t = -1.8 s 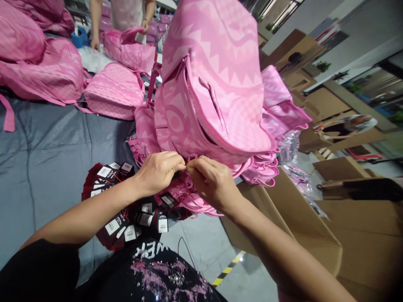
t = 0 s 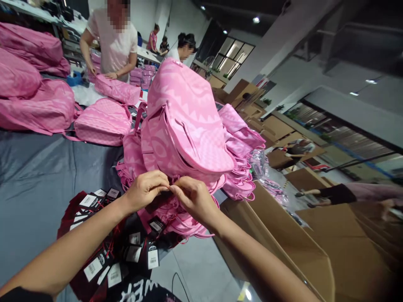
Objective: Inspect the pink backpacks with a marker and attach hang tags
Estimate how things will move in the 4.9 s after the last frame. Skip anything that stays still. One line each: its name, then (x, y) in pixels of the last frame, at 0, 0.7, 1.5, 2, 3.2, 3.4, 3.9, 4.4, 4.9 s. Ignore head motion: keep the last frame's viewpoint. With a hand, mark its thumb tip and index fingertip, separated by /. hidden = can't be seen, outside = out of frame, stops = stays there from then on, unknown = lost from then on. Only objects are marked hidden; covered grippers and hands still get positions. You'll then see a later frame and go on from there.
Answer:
black hang tag with red string: (162, 195) (162, 197) (162, 198) (163, 201) (165, 199) (165, 199) (166, 198) (168, 199) (173, 201)
left hand: (168, 188)/(172, 189) (168, 189)/(171, 191) (170, 188)/(172, 192) (171, 188)/(172, 192) (171, 191)/(171, 195) (172, 191)/(171, 195) (172, 190)/(171, 195) (174, 188)/(175, 194) (179, 194)/(180, 195)
right hand: (172, 188)/(175, 194) (171, 192)/(173, 193) (173, 193)/(174, 192) (176, 192)/(177, 191) (176, 194)/(176, 192) (176, 195)/(176, 193) (176, 194)/(176, 194) (179, 194)/(178, 190) (187, 191)/(182, 193)

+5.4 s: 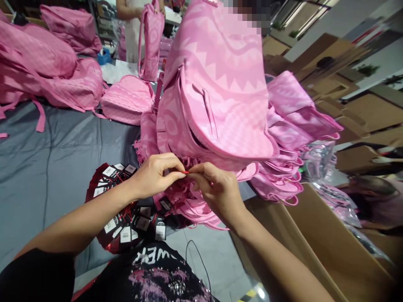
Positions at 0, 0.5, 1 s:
left hand: (184, 173)/(185, 174) (185, 173)/(184, 177) (178, 172)/(178, 167)
right hand: (193, 173)/(188, 176) (194, 175)/(193, 170) (196, 180)/(196, 167)

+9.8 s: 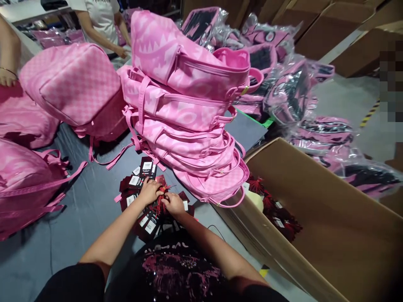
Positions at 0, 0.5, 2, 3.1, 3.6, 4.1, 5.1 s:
bunch of black hang tags with red strings: (151, 204) (147, 193) hidden (153, 199) stops
left hand: (163, 191)/(163, 187) (153, 175)/(150, 177) unknown
right hand: (164, 198)/(164, 198) (159, 187)/(157, 188) (212, 211)/(210, 206) unknown

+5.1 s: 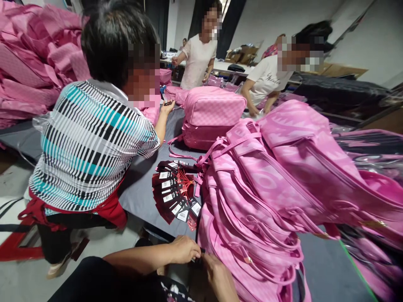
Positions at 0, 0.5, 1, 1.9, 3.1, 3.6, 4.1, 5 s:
bunch of black hang tags with red strings: (176, 193) (176, 193) (176, 193) (176, 193) (176, 193) (176, 193) (176, 193) (176, 183)
left hand: (198, 254)/(200, 260) (199, 264)/(194, 258) unknown

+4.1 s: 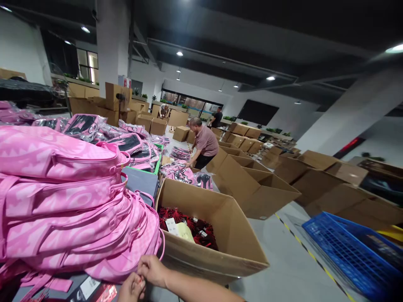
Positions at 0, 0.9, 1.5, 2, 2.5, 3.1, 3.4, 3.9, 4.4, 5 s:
bunch of black hang tags with red strings: (54, 294) outside outside outside stops
black hang tag with red string: hidden hidden hidden outside (109, 299) (118, 288) (114, 291) (118, 285) (117, 280) (93, 281)
right hand: (142, 273)/(139, 274) (107, 295)/(105, 301) outside (123, 246)/(129, 240) (133, 244)/(130, 242) (137, 231)/(137, 226) (135, 233)/(135, 230) (133, 239)/(132, 243) (135, 232)/(134, 232) (129, 243)/(133, 249)

